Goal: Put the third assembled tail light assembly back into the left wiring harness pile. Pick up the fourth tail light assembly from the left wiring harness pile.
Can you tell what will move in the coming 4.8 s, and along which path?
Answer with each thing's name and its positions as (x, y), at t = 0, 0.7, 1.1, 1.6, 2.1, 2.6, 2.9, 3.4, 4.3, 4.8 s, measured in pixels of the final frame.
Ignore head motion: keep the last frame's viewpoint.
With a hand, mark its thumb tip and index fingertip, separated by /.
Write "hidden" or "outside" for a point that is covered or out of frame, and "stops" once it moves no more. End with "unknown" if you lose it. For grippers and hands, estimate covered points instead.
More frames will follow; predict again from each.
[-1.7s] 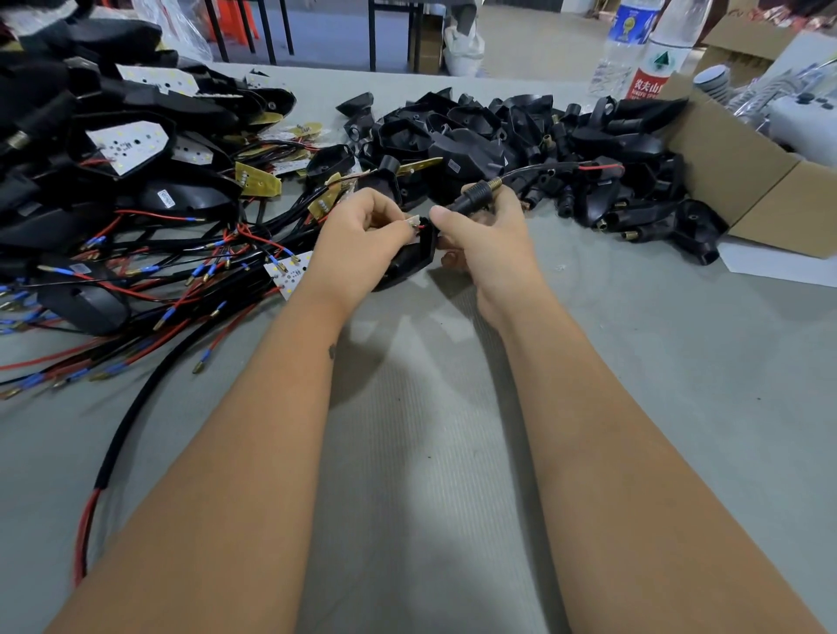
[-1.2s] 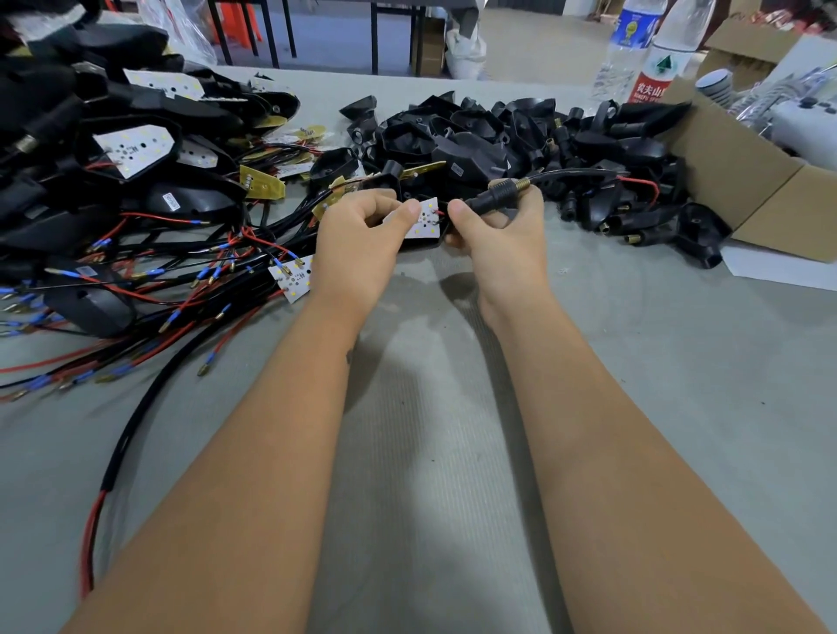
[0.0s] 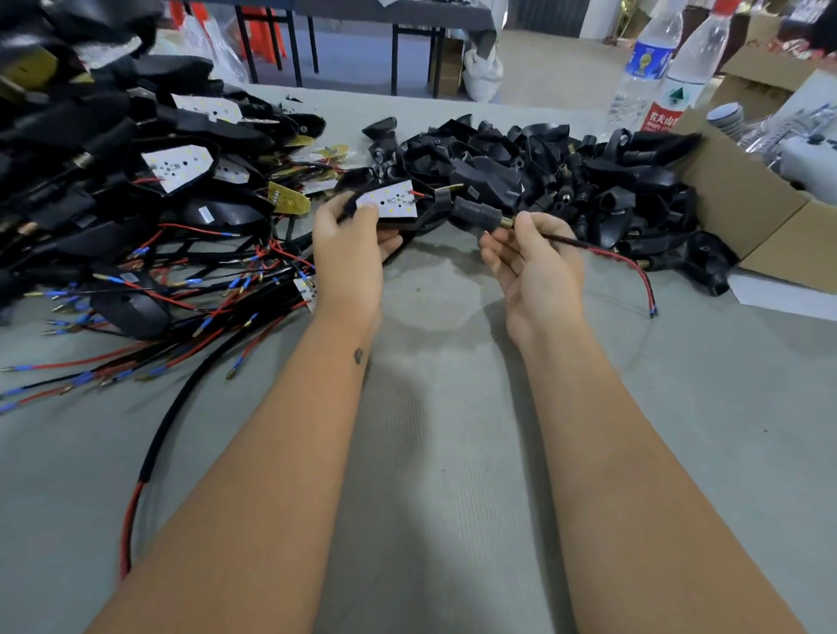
black tail light assembly with white LED board: (391, 204) (178, 113) (229, 190) (225, 229) stops
white LED board with red and black cable: hidden hidden hidden (432, 202) (481, 199) (497, 202) (660, 235) (629, 255) (646, 274) (642, 271)
left hand: (364, 211)/(362, 193) (190, 97)/(179, 68) (210, 179)/(220, 147) (347, 230)/(350, 210) (424, 218)/(439, 193) (393, 227)/(411, 196) (371, 238)/(389, 225) (385, 224)/(394, 229) (408, 248)/(421, 232) (410, 245)/(392, 197)
right hand: (516, 219)/(515, 222) (135, 272)/(96, 227) (215, 284)/(204, 281) (411, 263)/(388, 259) (434, 215)/(417, 223) (455, 211)/(433, 215) (612, 221)/(596, 216) (533, 217)/(528, 222) (449, 244)/(445, 245) (447, 227)/(442, 242)

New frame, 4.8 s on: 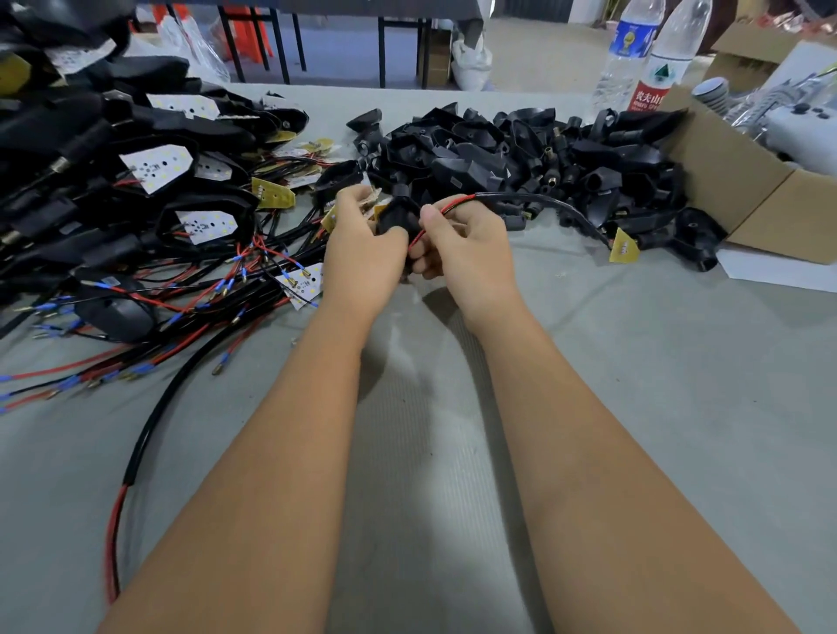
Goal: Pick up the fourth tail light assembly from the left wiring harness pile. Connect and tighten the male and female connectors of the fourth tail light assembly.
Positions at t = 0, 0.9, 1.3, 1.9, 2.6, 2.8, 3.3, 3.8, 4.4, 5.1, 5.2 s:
white LED board with red and black cable: (624, 247) (642, 258) (644, 258) (638, 265) (594, 274) (580, 266) (562, 237) (467, 199) (444, 216) (434, 238) (441, 253)
black pointed tail light housing: (399, 220) (402, 212) (409, 201) (412, 215) (423, 209) (414, 209) (416, 207) (398, 202) (410, 214) (430, 238) (439, 250)
left hand: (392, 233)/(372, 186) (386, 216)/(386, 202) (388, 195)/(396, 196) (403, 198)/(431, 204) (386, 198)/(409, 184) (364, 192)/(395, 180) (343, 191)/(390, 189) (337, 202)/(368, 195) (365, 201)/(395, 207) (376, 195)/(405, 213) (388, 199)/(406, 224)
right hand: (427, 212)/(424, 227) (438, 218)/(444, 207) (431, 216)/(442, 206) (423, 218)/(431, 213) (450, 195)/(436, 211) (462, 201)/(451, 211) (476, 201)/(470, 211) (437, 209)/(427, 234) (456, 218)/(462, 207) (448, 230)/(454, 214) (454, 222)/(449, 224)

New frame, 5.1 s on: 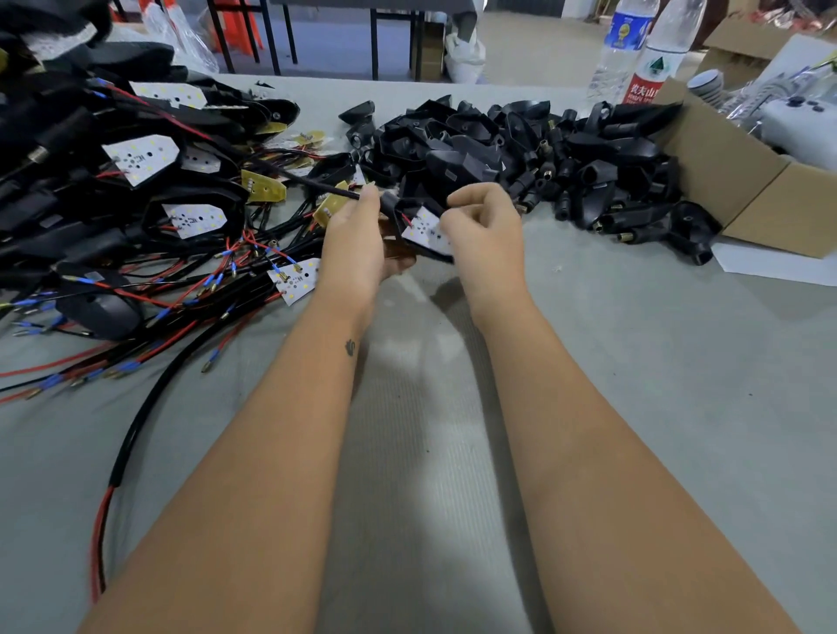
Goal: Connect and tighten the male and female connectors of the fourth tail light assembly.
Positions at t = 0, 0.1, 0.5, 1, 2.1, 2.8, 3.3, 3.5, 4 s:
white LED board with red and black cable: (429, 231) (435, 246) (431, 301) (442, 338) (482, 362) (468, 392) (473, 394) stops
black pointed tail light housing: (425, 231) (434, 244) (435, 301) (443, 342) (472, 360) (462, 387) stops
black connector stem with brass tip: hidden hidden hidden hidden (495, 216) (453, 245) (493, 210) (486, 209) (470, 207)
left hand: (369, 187)/(399, 205) (382, 192)/(400, 216) (425, 230)/(441, 253) (455, 261)/(439, 286) (322, 195)/(343, 180) (398, 215)/(417, 214) (395, 222)/(408, 229) (412, 211)/(417, 225) (405, 211)/(409, 219)
right hand: (443, 223)/(449, 206) (449, 215)/(444, 217) (440, 199)/(407, 224) (440, 215)/(432, 240) (384, 262)/(391, 283) (446, 250)/(460, 235) (503, 195)/(482, 196) (491, 193)/(475, 203) (465, 195)/(477, 202)

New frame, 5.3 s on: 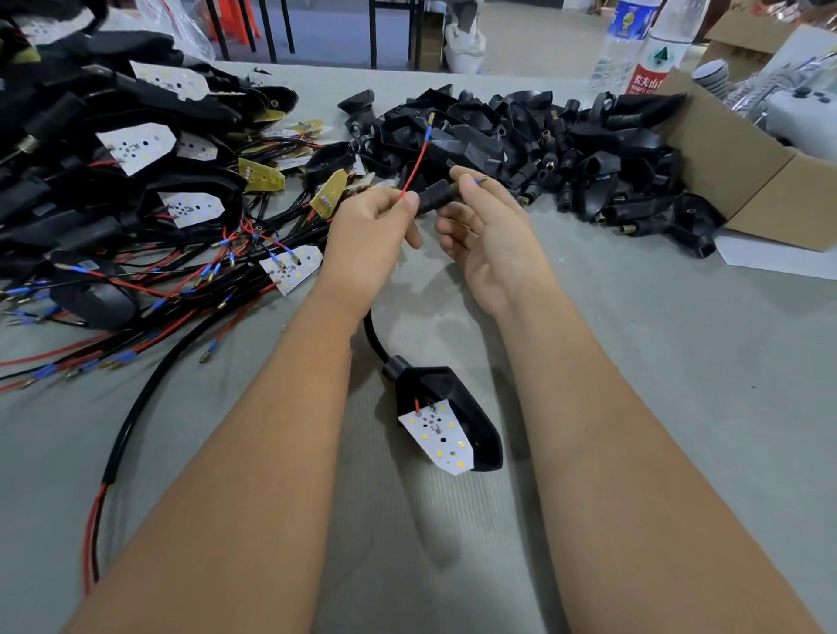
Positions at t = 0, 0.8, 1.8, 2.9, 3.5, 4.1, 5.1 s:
white LED board with red and black cable: (439, 437) (444, 459) (450, 470) (453, 456) (454, 458) (452, 456) (459, 445)
black pointed tail light housing: (451, 414) (453, 424) (450, 447) (449, 446) (449, 447) (452, 451) (465, 441)
black connector stem with brass tip: (438, 196) (426, 219) (448, 203) (434, 198) (425, 208) (439, 197) (458, 194)
left hand: (408, 191)/(426, 208) (386, 175)/(410, 166) (393, 212)/(410, 201) (396, 203)/(408, 204) (387, 194)/(396, 191) (384, 197)/(396, 200) (413, 210)/(423, 211)
right hand: (455, 187)/(448, 177) (453, 203)/(445, 193) (476, 203)/(473, 192) (463, 199)/(465, 193) (452, 209)/(455, 201) (461, 196)/(466, 192) (473, 184)/(470, 184)

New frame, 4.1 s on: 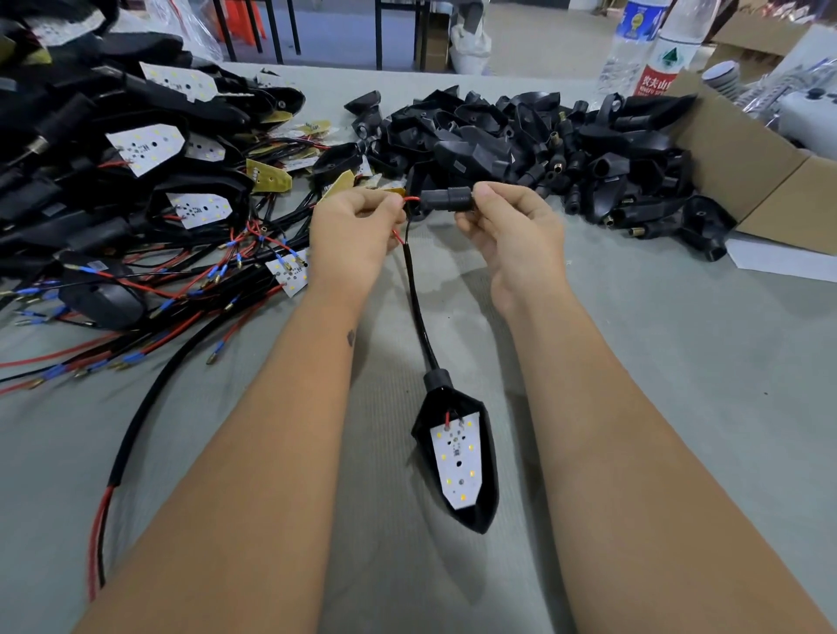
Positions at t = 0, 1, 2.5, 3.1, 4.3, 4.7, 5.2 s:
white LED board with red and black cable: (458, 459) (465, 447) (419, 432) (382, 399) (366, 414) (371, 373) (368, 295)
black pointed tail light housing: (458, 454) (470, 443) (424, 425) (391, 389) (390, 392) (392, 383) (378, 304)
black connector stem with brass tip: (447, 199) (466, 196) (435, 216) (462, 207) (454, 228) (447, 236) (438, 227)
left hand: (391, 198)/(403, 202) (420, 212)/(430, 213) (409, 207)/(416, 191) (431, 231)/(438, 227) (441, 248)/(443, 244) (434, 252)/(435, 256) (419, 240)/(427, 255)
right hand: (469, 198)/(474, 194) (480, 186)/(478, 186) (439, 197)/(444, 202) (474, 188)/(474, 188) (493, 194)/(473, 203) (527, 191)/(506, 192) (512, 177)/(500, 190)

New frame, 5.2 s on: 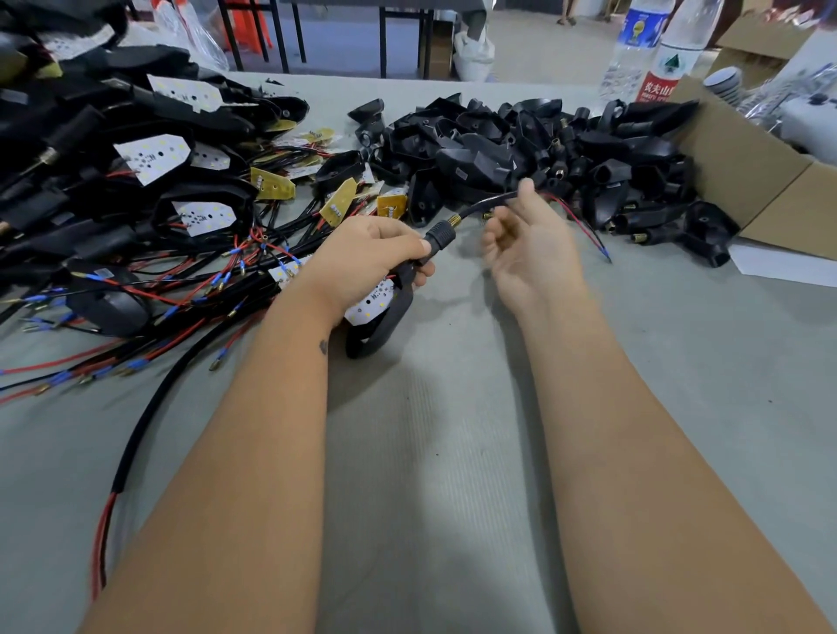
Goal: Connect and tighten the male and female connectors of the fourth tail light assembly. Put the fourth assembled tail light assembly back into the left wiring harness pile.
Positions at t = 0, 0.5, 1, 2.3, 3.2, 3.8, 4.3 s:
white LED board with red and black cable: (370, 302) (379, 295) (393, 282) (419, 215) (370, 200) (357, 195) (330, 166)
black pointed tail light housing: (381, 311) (390, 306) (400, 296) (414, 215) (367, 197) (353, 192) (328, 165)
black connector stem with brass tip: (439, 235) (443, 233) (440, 214) (502, 198) (460, 207) (447, 203) (422, 184)
left hand: (421, 248)/(429, 263) (416, 244)/(425, 263) (369, 184)/(396, 212) (408, 210)/(402, 225) (350, 181)/(329, 177) (334, 180)/(318, 180) (313, 168)/(311, 149)
right hand: (514, 185)/(502, 198) (489, 189)/(472, 197) (410, 228)/(423, 222) (438, 217)/(486, 181) (492, 190)/(483, 198) (493, 199)/(488, 208) (471, 175)/(463, 183)

